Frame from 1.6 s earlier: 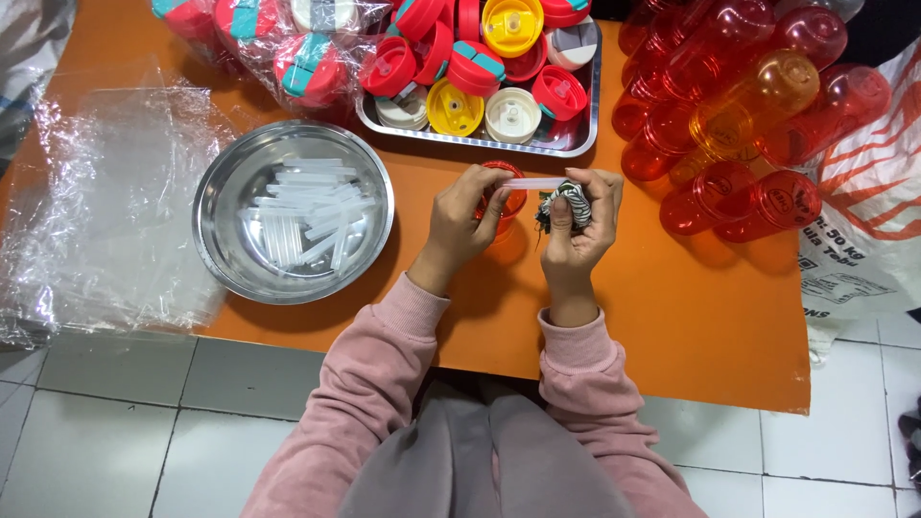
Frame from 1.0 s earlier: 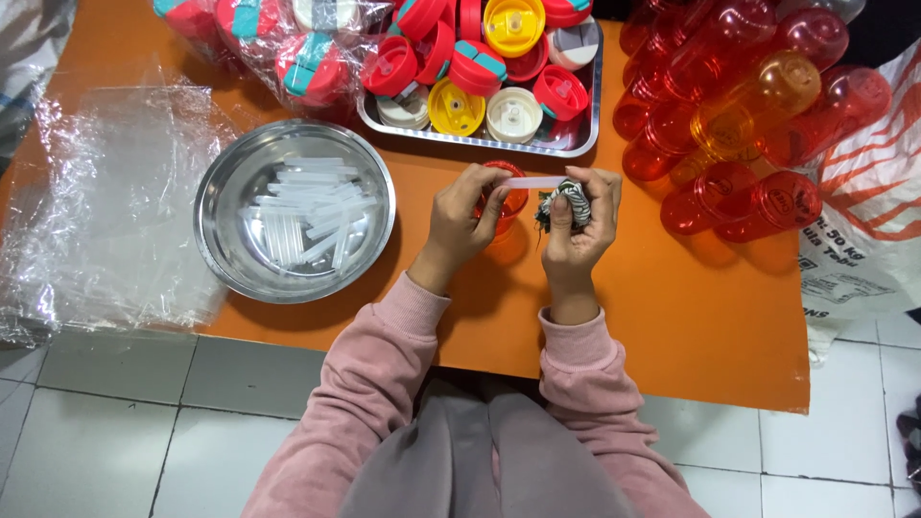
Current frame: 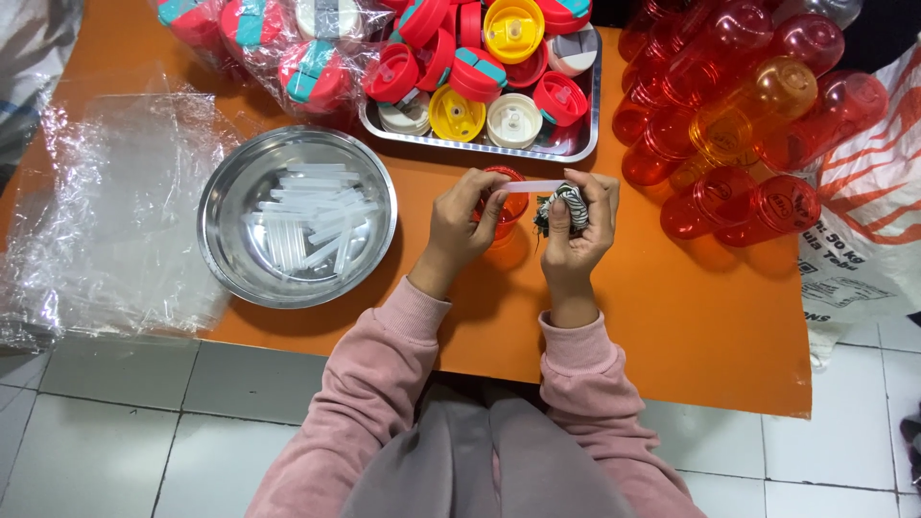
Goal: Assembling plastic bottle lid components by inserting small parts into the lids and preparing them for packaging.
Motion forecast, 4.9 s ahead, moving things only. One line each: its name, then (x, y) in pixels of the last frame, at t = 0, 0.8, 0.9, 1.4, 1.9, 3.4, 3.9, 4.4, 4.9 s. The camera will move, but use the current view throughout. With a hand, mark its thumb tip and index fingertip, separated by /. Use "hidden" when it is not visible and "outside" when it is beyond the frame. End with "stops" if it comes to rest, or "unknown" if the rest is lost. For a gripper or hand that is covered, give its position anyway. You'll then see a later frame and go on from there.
green and white striped cloth: (566, 211) (560, 212) (547, 214) (570, 215) (566, 215) (564, 217) (564, 216) (554, 219) (553, 221)
left hand: (505, 188)/(509, 178) (503, 190)/(511, 182) (504, 195)/(513, 189) (510, 205)/(513, 220) (501, 198)/(512, 211) (499, 197)/(511, 207) (499, 197)/(510, 209) (492, 189)/(506, 194) (492, 189)/(506, 194)
right hand: (561, 198)/(566, 173) (551, 203)/(569, 169) (528, 209)/(565, 170) (571, 199)/(569, 180) (561, 203)/(564, 182) (561, 201)/(563, 178) (561, 203)/(564, 178) (549, 209)/(575, 175) (551, 212)/(582, 193)

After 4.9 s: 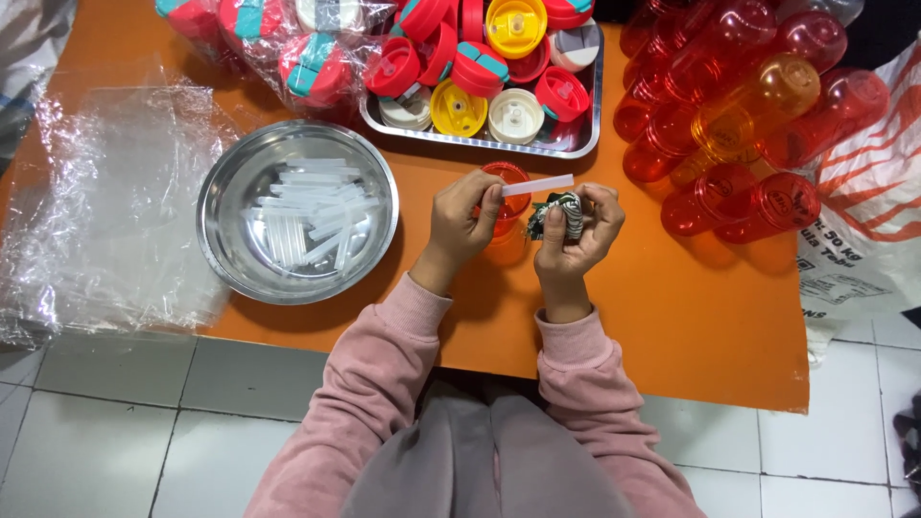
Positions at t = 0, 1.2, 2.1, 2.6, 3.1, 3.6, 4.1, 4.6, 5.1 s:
translucent plastic straw: (535, 186) (527, 183) (492, 181) (533, 184) (533, 198) (520, 189) (535, 196) stops
green and white striped cloth: (558, 217) (566, 193) (536, 212) (543, 208) (547, 218) (516, 220) (537, 216) (576, 216) (569, 205)
left hand: (498, 185)/(511, 189) (510, 189)/(523, 186) (495, 186)/(504, 176) (518, 210)/(537, 177) (517, 212)/(540, 188) (491, 187)/(514, 179) (507, 189)/(531, 189) (525, 210)/(527, 202) (512, 205)/(500, 232)
right hand: (557, 208)/(588, 188) (557, 176)/(570, 166) (524, 203)/(536, 187) (535, 199)/(542, 183) (534, 209)/(552, 180) (496, 213)/(508, 203) (518, 209)/(569, 165) (575, 203)/(575, 188) (556, 192)/(570, 181)

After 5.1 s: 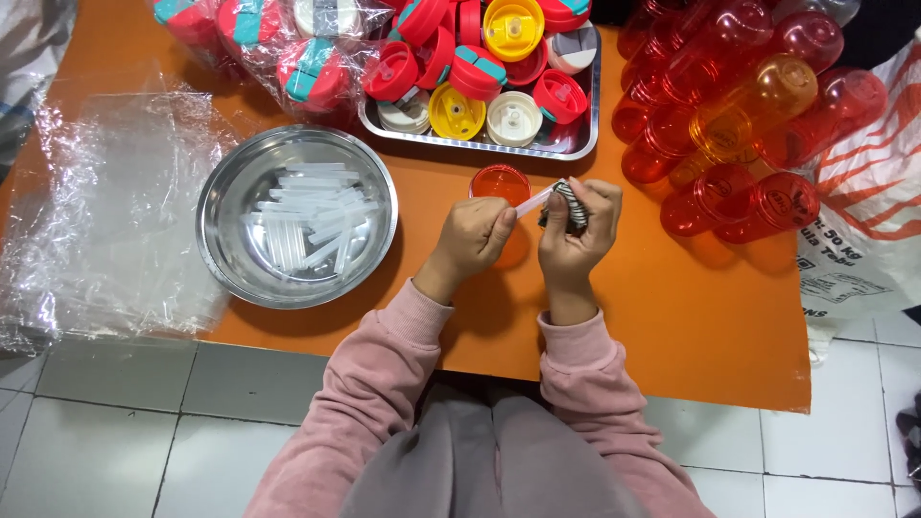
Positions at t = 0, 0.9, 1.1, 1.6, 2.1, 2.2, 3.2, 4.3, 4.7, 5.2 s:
translucent plastic straw: (535, 201) (530, 213) (527, 212) (534, 202) (489, 170) (499, 186) (538, 247) stops
green and white striped cloth: (567, 207) (572, 211) (560, 216) (559, 215) (588, 195) (584, 197) (546, 226) (554, 201) stops
left hand: (510, 208)/(499, 235) (499, 218)/(493, 248) (493, 216)/(490, 246) (504, 215)/(509, 237) (467, 194)/(484, 186) (478, 203)/(487, 192) (475, 158)/(485, 170) (530, 114)/(533, 106) (535, 126)/(537, 125) (530, 86)/(527, 91)
right hand: (555, 195)/(568, 183) (566, 194)/(574, 183) (549, 200)/(563, 188) (549, 203)/(559, 190) (603, 184)/(601, 167) (598, 182)/(587, 171) (532, 212)/(538, 217) (561, 144)/(571, 125) (559, 132)/(559, 107) (549, 120)/(551, 111)

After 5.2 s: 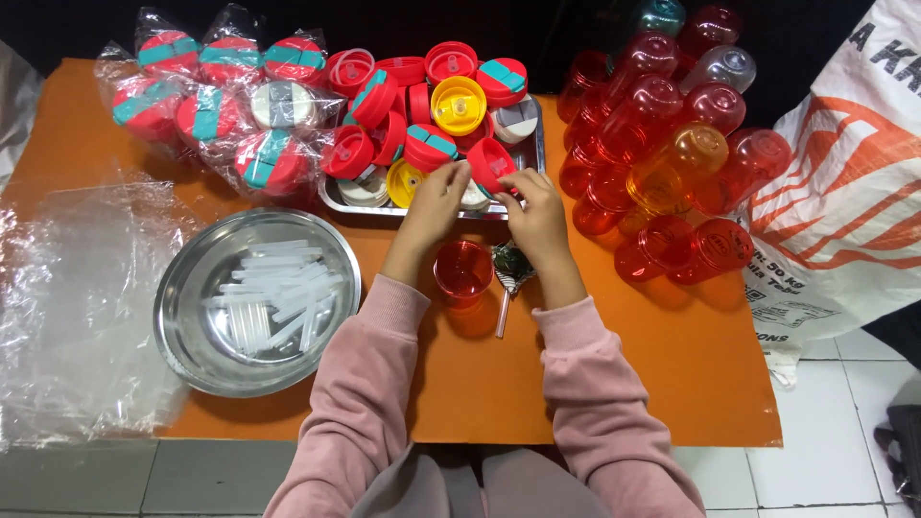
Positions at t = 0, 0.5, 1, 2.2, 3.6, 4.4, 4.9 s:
green and white striped cloth: (511, 263) (511, 263) (512, 258) (441, 287) (483, 256) (452, 295) (452, 297)
red lid with teal flap: (492, 165) (427, 217) (415, 250) (409, 255) (404, 260) (413, 268) (423, 266)
left hand: (473, 166)/(473, 167) (383, 200)/(423, 182) (362, 227)/(419, 207) (357, 251)/(406, 210) (365, 258)/(405, 209) (375, 263)/(417, 217) (373, 251)/(433, 215)
right hand: (495, 193)/(496, 185) (506, 234)/(500, 229) (502, 277)/(514, 241) (431, 299)/(424, 273) (472, 262)/(454, 236) (444, 306)/(441, 284) (437, 304)/(442, 284)

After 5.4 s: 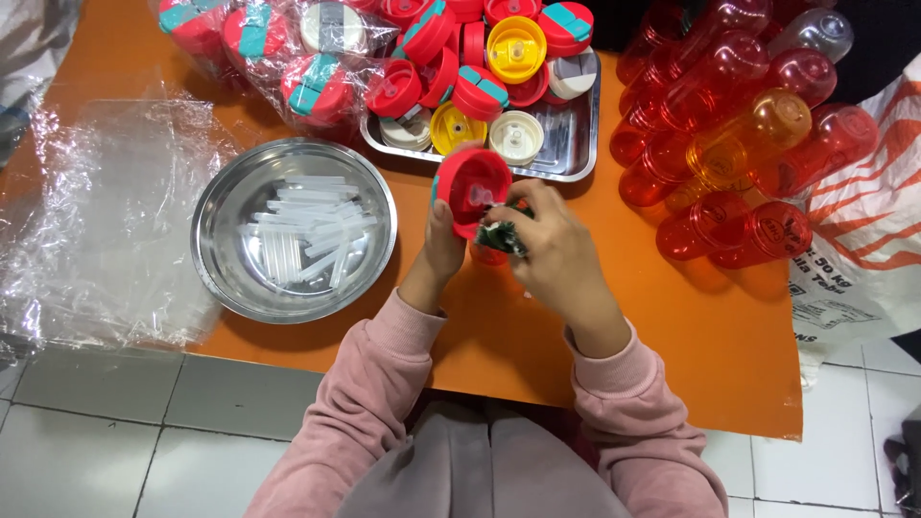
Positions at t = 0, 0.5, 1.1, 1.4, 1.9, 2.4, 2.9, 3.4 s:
green and white striped cloth: (502, 235) (487, 244) (490, 240) (520, 215) (523, 200) (521, 209) (522, 210) (514, 219)
red lid with teal flap: (472, 191) (471, 192) (468, 193) (477, 205) (480, 204) (486, 211) (490, 222) (496, 236)
left hand: (429, 197)/(466, 136) (432, 204)/(469, 144) (440, 215)/(451, 145) (439, 206)/(473, 157) (454, 205)/(483, 156) (451, 206)/(492, 167) (451, 215)/(505, 181) (464, 216)/(523, 196)
right hand: (513, 240)/(493, 219) (498, 257)/(471, 234) (475, 240)/(471, 226) (539, 232)/(505, 215) (509, 211)/(503, 204) (525, 213)/(515, 191) (523, 206)/(511, 193) (524, 212)/(510, 207)

